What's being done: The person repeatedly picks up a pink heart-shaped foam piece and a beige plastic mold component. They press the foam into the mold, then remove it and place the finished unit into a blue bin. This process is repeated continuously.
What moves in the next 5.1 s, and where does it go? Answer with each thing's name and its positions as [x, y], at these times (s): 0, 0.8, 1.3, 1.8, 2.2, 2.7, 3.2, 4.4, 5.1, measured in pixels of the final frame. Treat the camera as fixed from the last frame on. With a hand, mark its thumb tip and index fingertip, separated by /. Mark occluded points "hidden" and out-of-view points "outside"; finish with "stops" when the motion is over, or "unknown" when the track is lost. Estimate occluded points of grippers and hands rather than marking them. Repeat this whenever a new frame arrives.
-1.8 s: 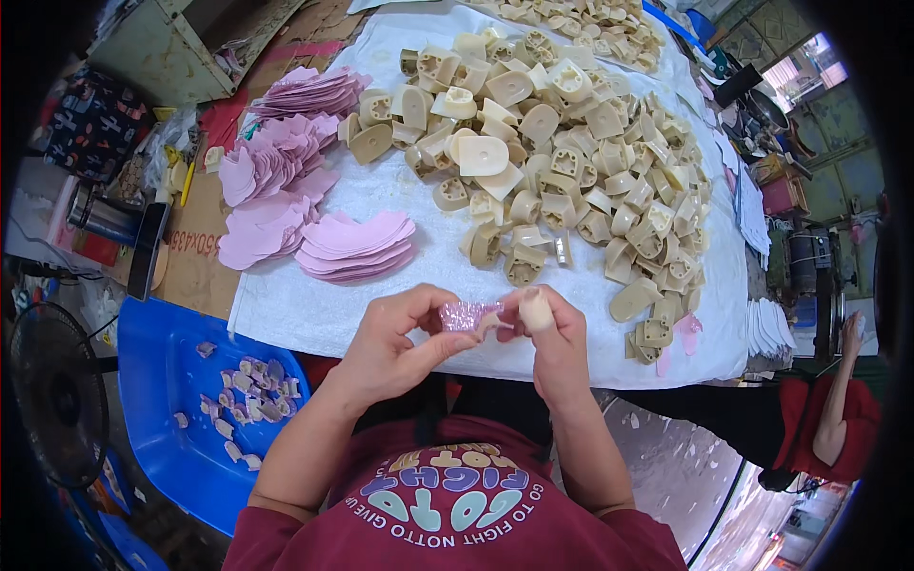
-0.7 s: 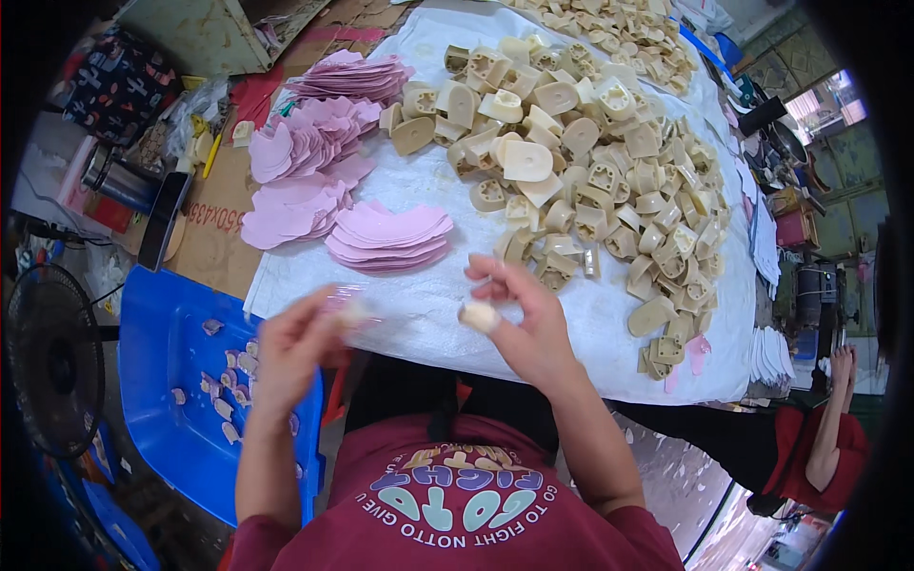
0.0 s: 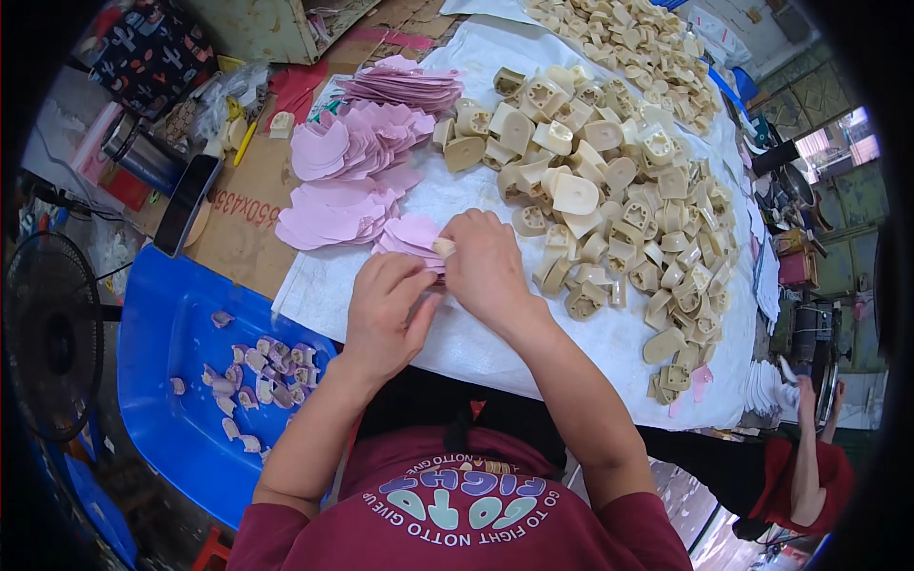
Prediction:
pink glitter cover piece: [414, 234] [418, 231] [464, 301] [524, 250] [501, 265] [475, 272] [495, 229] [528, 231] [522, 311]
beige plastic heel block: [586, 300] [586, 300] [586, 300] [580, 301] [594, 322] [583, 299] [550, 275] [523, 315] [566, 353]
left hand: [434, 301]/[433, 277] [461, 310]/[461, 280] [474, 324]/[479, 298] [522, 246]/[528, 230] [510, 269]/[515, 239] [476, 279]/[487, 245] [507, 229]/[515, 201] [506, 238]/[541, 242] [516, 299]/[537, 285]
right hand: [454, 244]/[448, 233] [465, 236]/[468, 230] [518, 335]/[523, 317] [565, 308]/[594, 279] [574, 335]/[601, 292] [568, 303]/[588, 261] [532, 292]/[560, 243] [595, 355]/[634, 312] [568, 364]/[585, 328]

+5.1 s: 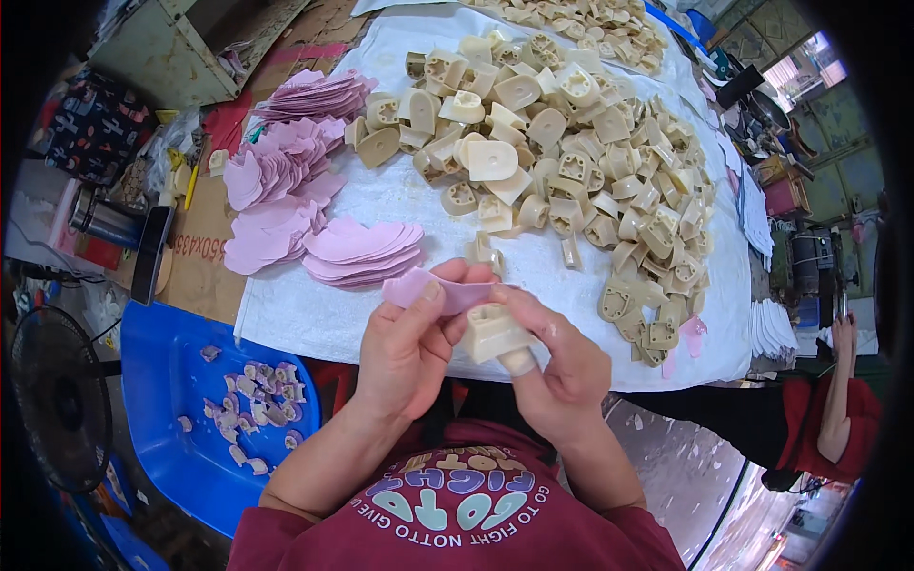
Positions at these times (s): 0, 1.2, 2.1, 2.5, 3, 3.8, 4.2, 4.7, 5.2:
pink glitter cover piece: [446, 294] [471, 312] [461, 341] [465, 329] [463, 340] [460, 359] [476, 345] [489, 368] [466, 330]
beige plastic heel block: [494, 333] [487, 333] [484, 342] [479, 341] [476, 372] [485, 359] [485, 337] [492, 347] [480, 338]
left hand: [430, 283]/[460, 264] [453, 322]/[475, 308] [469, 320]/[484, 297] [463, 325]/[467, 317] [458, 388]/[459, 376] [469, 374]/[475, 366] [473, 351]/[479, 338] [485, 339]/[478, 329] [469, 343]/[466, 330]
right hand: [503, 344]/[509, 302] [507, 353]/[509, 328] [488, 352]/[492, 334] [478, 354]/[483, 341] [483, 401]/[487, 352] [515, 369]/[501, 342] [492, 355]/[503, 332] [514, 341]/[507, 322] [499, 346]/[501, 330]

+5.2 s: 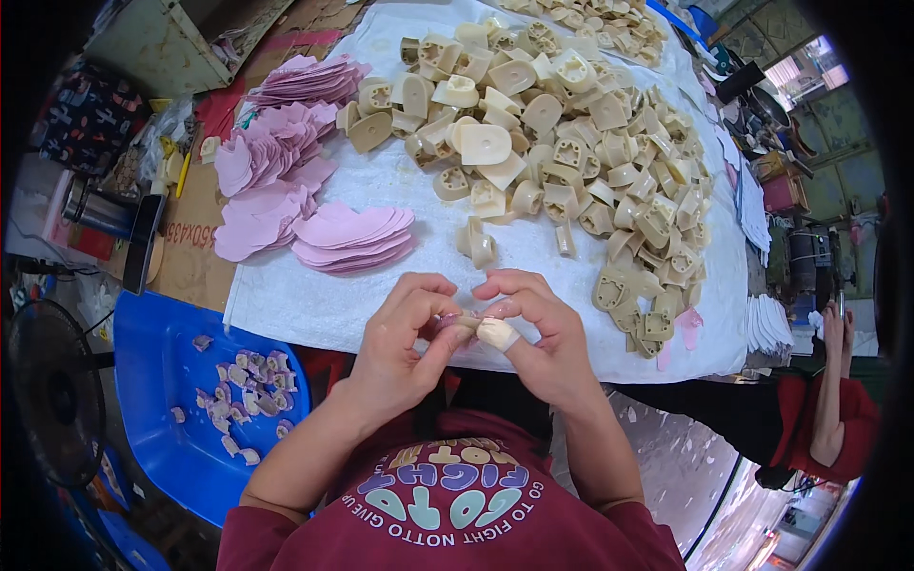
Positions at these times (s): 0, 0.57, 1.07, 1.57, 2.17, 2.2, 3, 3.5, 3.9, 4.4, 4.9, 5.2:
pink glitter cover piece: [454, 317] [449, 297] [448, 294] [446, 292] [456, 303] [458, 307] [457, 348] [474, 327] [461, 317] [457, 282] [485, 324] [472, 312]
beige plastic heel block: [467, 324] [453, 321] [449, 314] [455, 310] [458, 305] [459, 309] [464, 331] [473, 311] [458, 303] [451, 297] [486, 323] [473, 315]
left hand: [457, 331]/[454, 317] [420, 303]/[443, 251] [436, 274]/[443, 236] [443, 298]/[444, 242] [471, 345]/[420, 223] [475, 341]/[417, 218] [460, 356]/[454, 313] [482, 329]/[450, 298] [476, 322]/[440, 296] [442, 306]/[429, 245] [467, 335]/[475, 290] [470, 336]/[460, 311]
right hand: [488, 333]/[489, 316] [472, 325]/[466, 274] [464, 298]/[443, 269] [454, 328]/[449, 276] [479, 335]/[459, 273] [477, 332]/[460, 271] [487, 317]/[470, 299] [504, 292]/[479, 277] [480, 301]/[465, 267] [479, 320]/[463, 311] [513, 306]/[482, 345] [505, 306]/[489, 308]

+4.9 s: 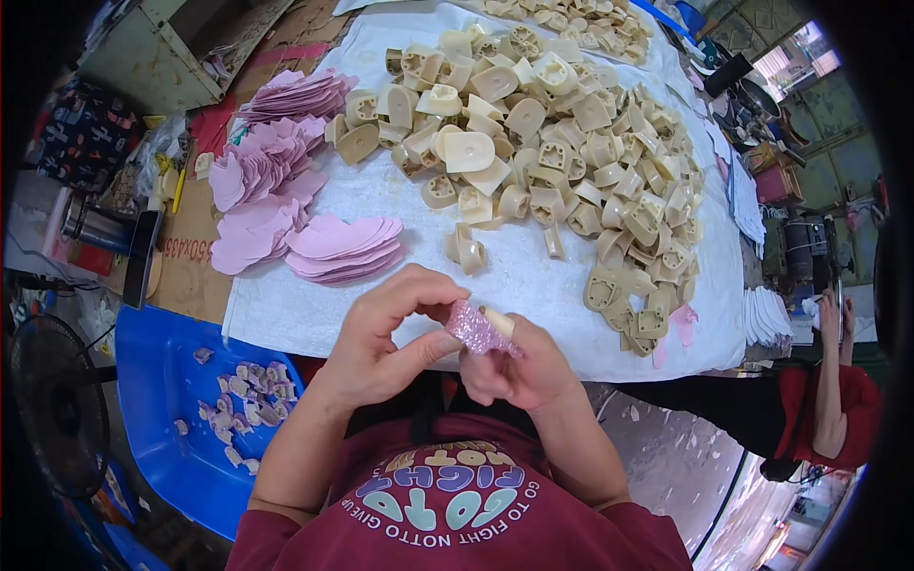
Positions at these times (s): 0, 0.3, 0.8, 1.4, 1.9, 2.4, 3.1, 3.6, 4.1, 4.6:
pink glitter cover piece: [476, 328] [463, 317] [332, 348] [327, 334] [342, 374] hidden hidden hidden hidden hidden
beige plastic heel block: [477, 327] [465, 319] [331, 350] [327, 334] [342, 374] hidden hidden hidden hidden hidden
pink glitter cover piece: [344, 237] [344, 237] [344, 237] [344, 237] [344, 237] [326, 245] [345, 287] [458, 206] [446, 212] [441, 240]
beige plastic heel block: [470, 254] [470, 254] [470, 254] [470, 254] [470, 254] [470, 254] [470, 254] [464, 282] [447, 276] [484, 306]
left hand: [458, 340]/[465, 295] [462, 340]/[452, 317] [338, 368]/[328, 348] [340, 350]/[324, 325] [351, 390]/[336, 364] [272, 353]/[246, 323] [362, 294]/[378, 273] [439, 210]/[459, 226] [428, 209]/[464, 225] [423, 236]/[439, 215]
right hand: [503, 310]/[474, 349] [496, 310]/[481, 312] [418, 330]/[410, 301] [347, 332]/[333, 311] [340, 351]/[348, 347] [359, 263]/[357, 253] [388, 318]/[374, 299] [459, 306]/[468, 261] [506, 298]/[522, 245] [478, 318]/[477, 284]

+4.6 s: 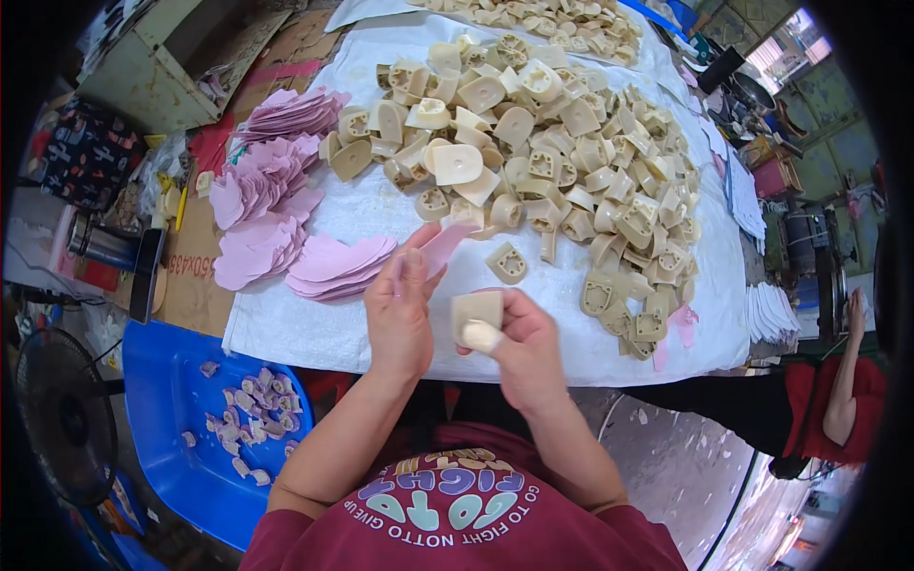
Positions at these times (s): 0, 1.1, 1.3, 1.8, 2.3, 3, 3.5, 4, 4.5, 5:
pink glitter cover piece: [433, 253] [421, 320] [419, 321] [428, 321] [441, 339] [439, 343] [438, 327] [491, 359] [481, 352] [448, 345]
beige plastic heel block: [477, 315] [455, 360] [454, 359] [454, 336] [465, 339] [462, 338] [456, 334] [458, 357] [457, 382] [457, 330]
left hand: [414, 249]/[431, 228] [408, 322]/[451, 290] [405, 322]/[449, 290] [419, 327]/[440, 308] [433, 334]/[448, 329] [440, 317]/[454, 294] [433, 321]/[439, 317] [443, 367]/[444, 351] [438, 399]/[439, 391] [442, 353]/[443, 342]
right hand: [470, 328]/[470, 294] [469, 367]/[468, 342] [467, 363]/[469, 340] [479, 351]/[476, 328] [486, 353]/[480, 332] [462, 354]/[464, 330] [448, 350]/[456, 337] [455, 373]/[464, 339] [513, 361]/[491, 342] [464, 354]/[469, 319]

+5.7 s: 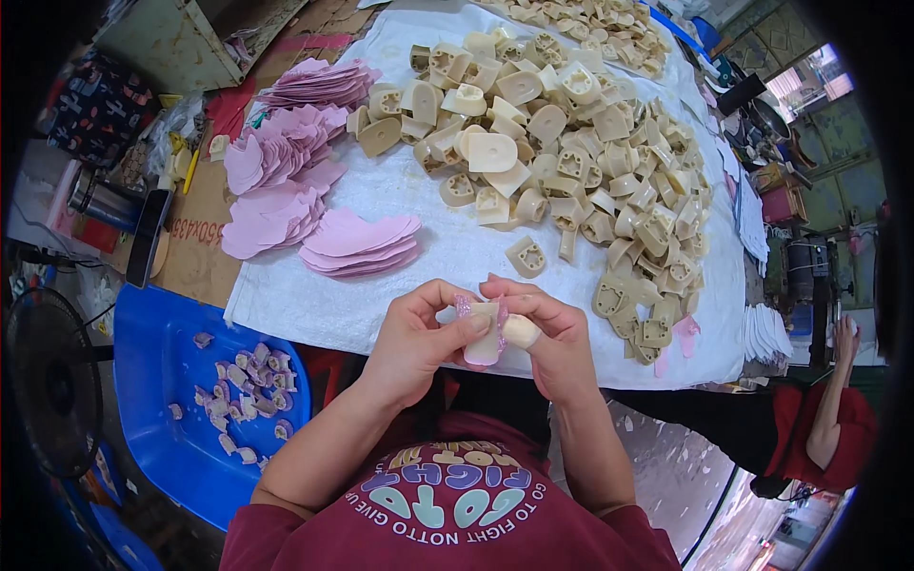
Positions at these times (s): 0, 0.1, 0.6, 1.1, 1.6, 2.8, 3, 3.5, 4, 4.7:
pink glitter cover piece: [480, 354] [479, 353] [466, 325] [452, 295] [455, 302] [455, 358] [464, 367] [474, 358] [475, 340] [466, 303]
beige plastic heel block: [481, 333] [489, 334] [483, 315] [455, 321] [447, 321] [468, 349] [470, 357] [478, 342] [479, 321] [466, 321]
left hand: [482, 322]/[477, 312] [484, 328]/[479, 318] [464, 324]/[471, 304] [427, 292]/[448, 253] [435, 280]/[448, 240] [437, 364]/[476, 301] [440, 373]/[461, 321] [463, 363]/[462, 321] [488, 341]/[463, 306] [484, 341]/[449, 316]
right hand: [505, 326]/[497, 311] [501, 320]/[502, 307] [492, 327]/[488, 310] [474, 311]/[463, 266] [458, 318]/[440, 278] [495, 329]/[471, 321] [484, 335]/[471, 327] [505, 319]/[491, 314] [503, 298]/[488, 290] [494, 325]/[479, 292]

